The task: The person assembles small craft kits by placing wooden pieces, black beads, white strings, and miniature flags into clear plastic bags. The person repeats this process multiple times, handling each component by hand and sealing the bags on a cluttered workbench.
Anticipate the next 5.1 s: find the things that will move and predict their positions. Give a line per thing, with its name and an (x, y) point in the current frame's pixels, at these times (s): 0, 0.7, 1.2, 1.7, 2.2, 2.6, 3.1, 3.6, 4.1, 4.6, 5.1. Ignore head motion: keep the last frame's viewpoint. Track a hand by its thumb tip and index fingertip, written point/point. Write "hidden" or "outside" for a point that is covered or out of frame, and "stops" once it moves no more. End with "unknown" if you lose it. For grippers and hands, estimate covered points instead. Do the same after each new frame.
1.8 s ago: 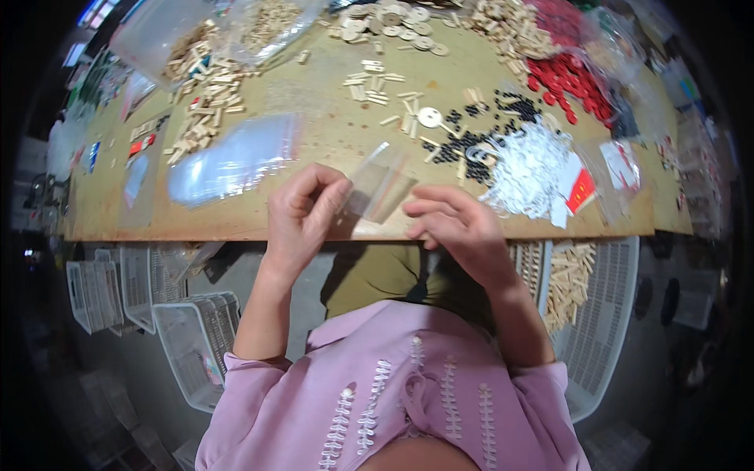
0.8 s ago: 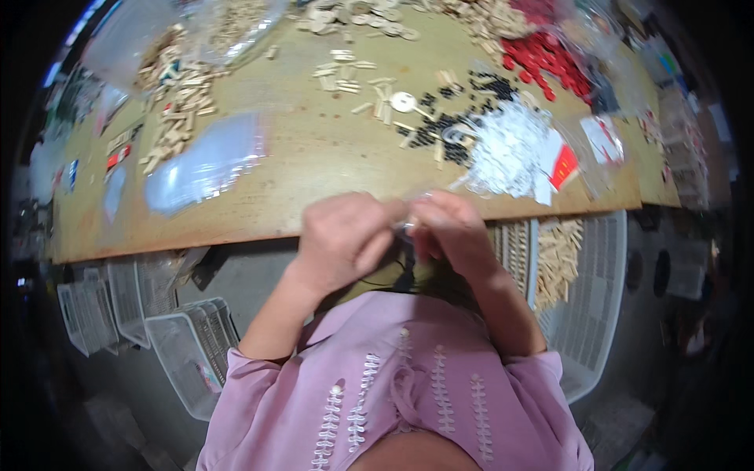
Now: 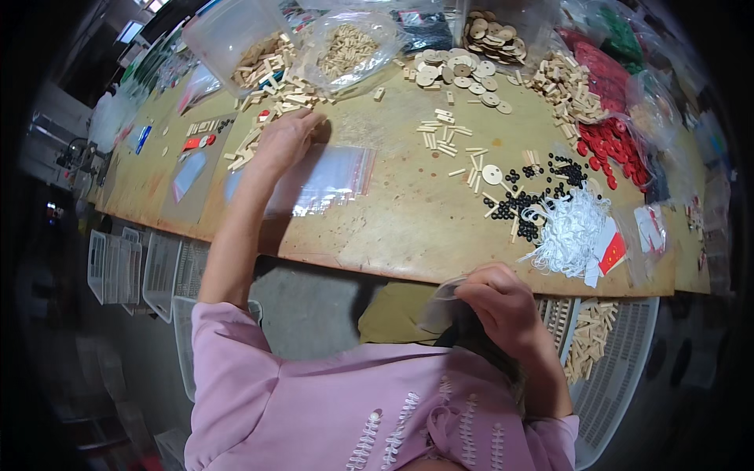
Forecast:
small clear zip bag: (442, 306) (434, 260) (455, 267) (475, 250) (472, 252) (472, 253) (480, 238) (482, 247) (500, 259) stops
wooden disc with holes: (492, 174) (492, 174) (492, 174) (492, 174) (492, 174) (492, 174) (492, 174) (489, 171) (494, 212) (498, 267) (503, 261)
small wooden pegs: hidden hidden hidden (490, 239) (482, 255) (476, 258) hidden hidden hidden hidden hidden
thin wooden sticks: hidden hidden hidden hidden hidden hidden (495, 212) (489, 246) hidden hidden hidden
left hand: (309, 135)/(323, 119) (438, 237)/(447, 225) (441, 118)/(447, 108) (480, 243)/(488, 225) (451, 136)/(457, 130) (451, 140)/(453, 129) (494, 220)/(499, 206) (483, 174)/(489, 158) (515, 244)/(519, 232) (502, 182)/(504, 173) (500, 179)/(501, 173)
right hand: (470, 298)/(465, 294) (463, 266)/(453, 257) (481, 283)/(477, 273) (482, 267)/(481, 258) (489, 282)/(489, 274) (486, 280)/(487, 274) (490, 265)/(493, 257) (496, 275)/(497, 267) (506, 278)/(508, 269) (509, 294)/(513, 284) (514, 285)/(518, 279)

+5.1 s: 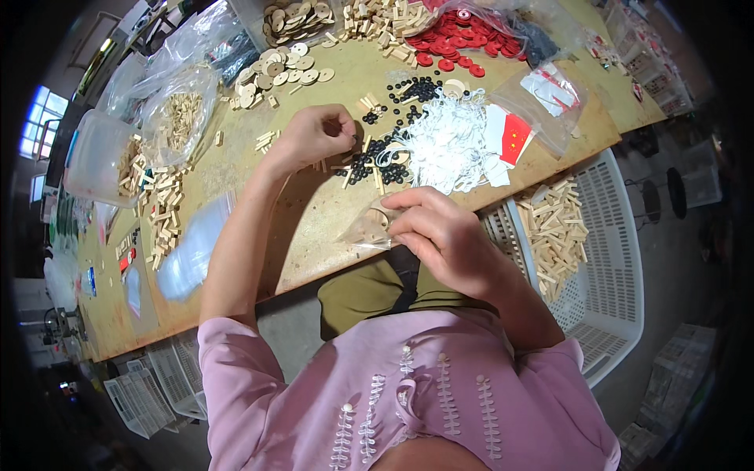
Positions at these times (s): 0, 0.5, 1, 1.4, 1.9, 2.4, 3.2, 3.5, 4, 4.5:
small clear zip bag: (369, 226) (347, 221) (361, 236) (357, 228) (373, 234) (377, 233) (357, 219) (356, 202) (392, 210) (399, 209)
wooden disc with holes: (375, 221) (369, 227) (364, 232) (360, 221) (376, 231) (380, 229) (362, 217) (355, 212) (394, 219) (402, 221)
black bead: (355, 137) (362, 202) hidden hidden hidden hidden hidden hidden hidden hidden
black bead: hidden hidden hidden hidden hidden (364, 170) (349, 194) hidden hidden hidden
left hand: (349, 143)/(347, 136) (347, 192)/(347, 179) (344, 157)/(354, 146) (355, 186)/(359, 179) (340, 178)/(344, 167) (356, 186)/(354, 178) (352, 199)/(355, 181) (297, 137)/(303, 131) (347, 98)/(353, 89) (377, 22)/(373, 5)
right hand: (401, 237)/(397, 230) (378, 227)/(372, 220) (399, 245)/(392, 237) (391, 225)/(384, 223) (410, 241)/(404, 237) (415, 236)/(408, 231) (383, 217)/(376, 213) (390, 195)/(380, 189) (419, 192)/(413, 182) (421, 202)/(415, 191)

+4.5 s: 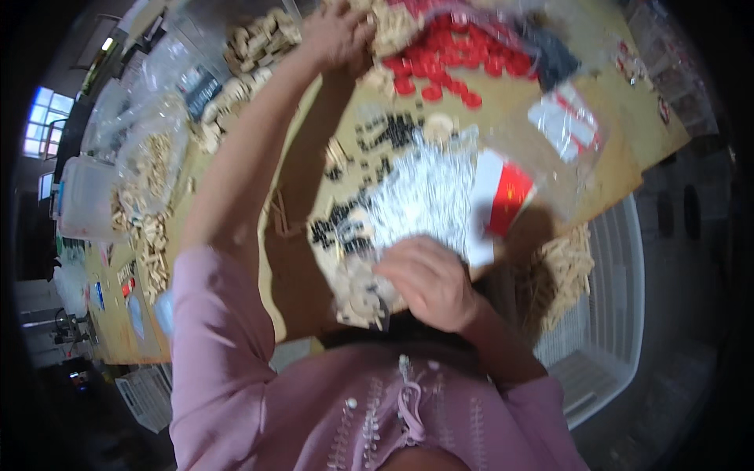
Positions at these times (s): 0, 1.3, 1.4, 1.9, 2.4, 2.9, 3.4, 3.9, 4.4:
small clear zip bag: (360, 288) (369, 280) (369, 279) (371, 279) (369, 279) (345, 284) (324, 287) (335, 306) (343, 302)
wooden disc with holes: (363, 301) (370, 286) (370, 285) (371, 285) (367, 288) (348, 296) (325, 294) hidden hidden
handful of wooden blocks: (368, 26) (336, 131) (329, 126) stops
flat wooden blocks: hidden hidden hidden hidden hidden (324, 232) (309, 267) hidden hidden
left hand: (359, 30)/(354, 8) (330, 131)/(333, 112) (328, 129)/(329, 111) (349, 122)/(348, 118) (357, 127)/(348, 120) (335, 255)/(337, 236) (305, 285)/(313, 258) (321, 293)/(348, 266) (307, 117)/(294, 101)
right hand: (388, 277)/(379, 270) (402, 249)/(394, 247) (401, 249)/(393, 248) (402, 248)/(395, 247) (395, 251)/(389, 249) (365, 280)/(352, 277) (348, 290)/(335, 288) (347, 296)/(340, 293) (380, 312)/(359, 313)

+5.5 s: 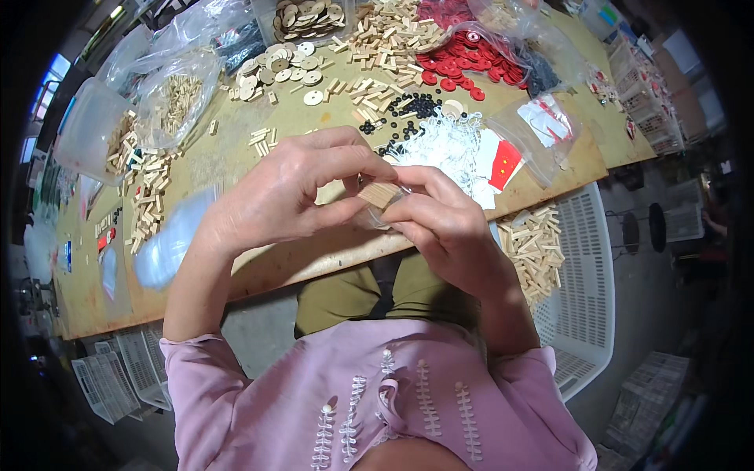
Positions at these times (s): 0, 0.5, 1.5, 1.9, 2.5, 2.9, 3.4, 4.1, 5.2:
small clear zip bag: (379, 210) (382, 207) (352, 169) (353, 171) (363, 174) (337, 162) (347, 170) (346, 171) (354, 205)
flat wooden blocks: (378, 194) (381, 221) hidden hidden hidden hidden hidden hidden hidden
red plastic wheel: hidden hidden (477, 86) (461, 73) (368, 152) (339, 155) (348, 162) (348, 160) (368, 197)
miniature red flag: (504, 164) (504, 164) (504, 164) (504, 164) (504, 164) (504, 164) (504, 161) (503, 165) (402, 149)
left hand: (361, 202)/(387, 175) (365, 197)/(359, 190) (335, 176)/(333, 177) (340, 170)/(337, 169) (353, 177)/(348, 169) (322, 153)/(320, 150) (331, 157)/(325, 156) (331, 158)/(327, 156) (355, 193)/(352, 181)
right hand: (402, 220)/(392, 216) (414, 193)/(402, 181) (467, 96)/(483, 85) (457, 85)/(462, 70) (392, 144)/(377, 126) (522, 143)/(516, 137) (502, 188)/(506, 173) (531, 160)/(528, 158) (455, 127)/(435, 140)

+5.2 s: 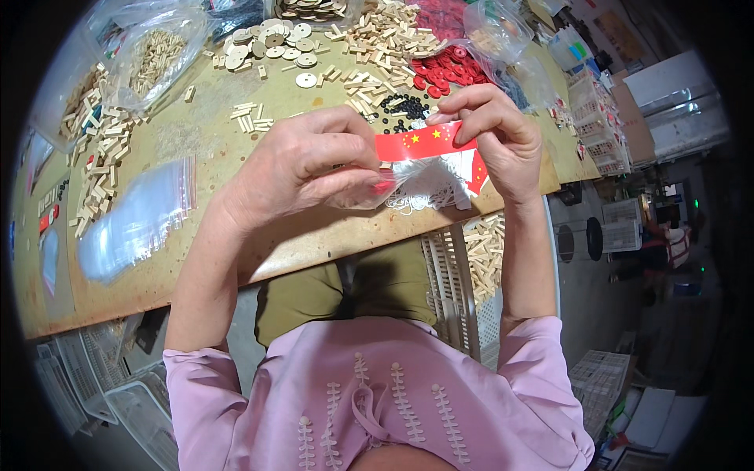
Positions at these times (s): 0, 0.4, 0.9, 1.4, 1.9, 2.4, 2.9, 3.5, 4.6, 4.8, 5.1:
small clear zip bag: (368, 191) (366, 190) (369, 184) (363, 176) (361, 185) (360, 188) (357, 192) (397, 260) (436, 259) (442, 255) (438, 244)
miniature red flag: (418, 142) (417, 147) (410, 145) (423, 133) (415, 144) (380, 172) (368, 183) (398, 262) (432, 267) (437, 260) (439, 246)
white string: hidden hidden hidden hidden hidden hidden hidden hidden hidden (407, 165) (371, 145)
left hand: (372, 178)/(368, 166) (375, 177)/(373, 167) (373, 176)/(373, 161) (362, 162)/(361, 152) (372, 168)/(362, 155) (373, 167)/(364, 156) (374, 165)/(364, 154) (386, 282)/(380, 273) (434, 265)/(432, 257) (395, 176)/(406, 167) (365, 145)/(371, 139)
right hand: (467, 131)/(455, 139) (453, 130)/(444, 144) (437, 117)/(422, 107) (461, 117)/(453, 108) (454, 118)/(441, 115) (405, 138)/(396, 142) (389, 162)/(383, 164) (400, 277)/(404, 270) (448, 269)/(449, 264) (454, 264)/(454, 253) (448, 255)/(453, 246)

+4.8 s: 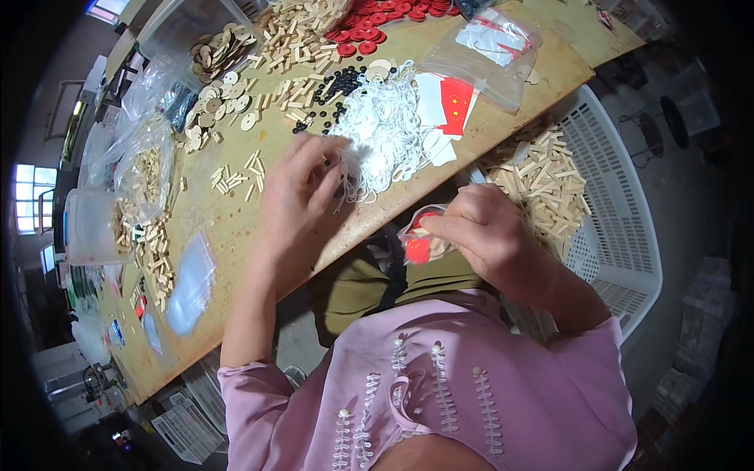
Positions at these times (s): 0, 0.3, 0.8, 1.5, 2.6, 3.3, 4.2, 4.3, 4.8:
small clear zip bag: (424, 235) (414, 225) (356, 253) (345, 262) (340, 265) (358, 264) (364, 259) (360, 291) (362, 266)
miniature red flag: (418, 245) (413, 229) (353, 256) (345, 271) (337, 268) (355, 271) (359, 268) (356, 292) (353, 271)
white string: (349, 153) (317, 149) (366, 226) hidden (345, 248) (355, 255) (368, 252) stops
left hand: (341, 170)/(348, 156) (311, 152)/(313, 144) (340, 235)/(339, 227) (340, 266)/(339, 254) (322, 254)/(325, 255) (340, 252)/(337, 249) (351, 276)/(347, 272) (343, 292)/(340, 289) (332, 267)/(334, 269)
right hand: (447, 240)/(437, 229) (437, 231)/(429, 223) (376, 254)/(361, 243) (364, 259)/(356, 252) (352, 249)/(345, 243) (353, 242)/(352, 241) (381, 236)/(375, 234) (376, 255)/(372, 254) (377, 235)/(375, 232)

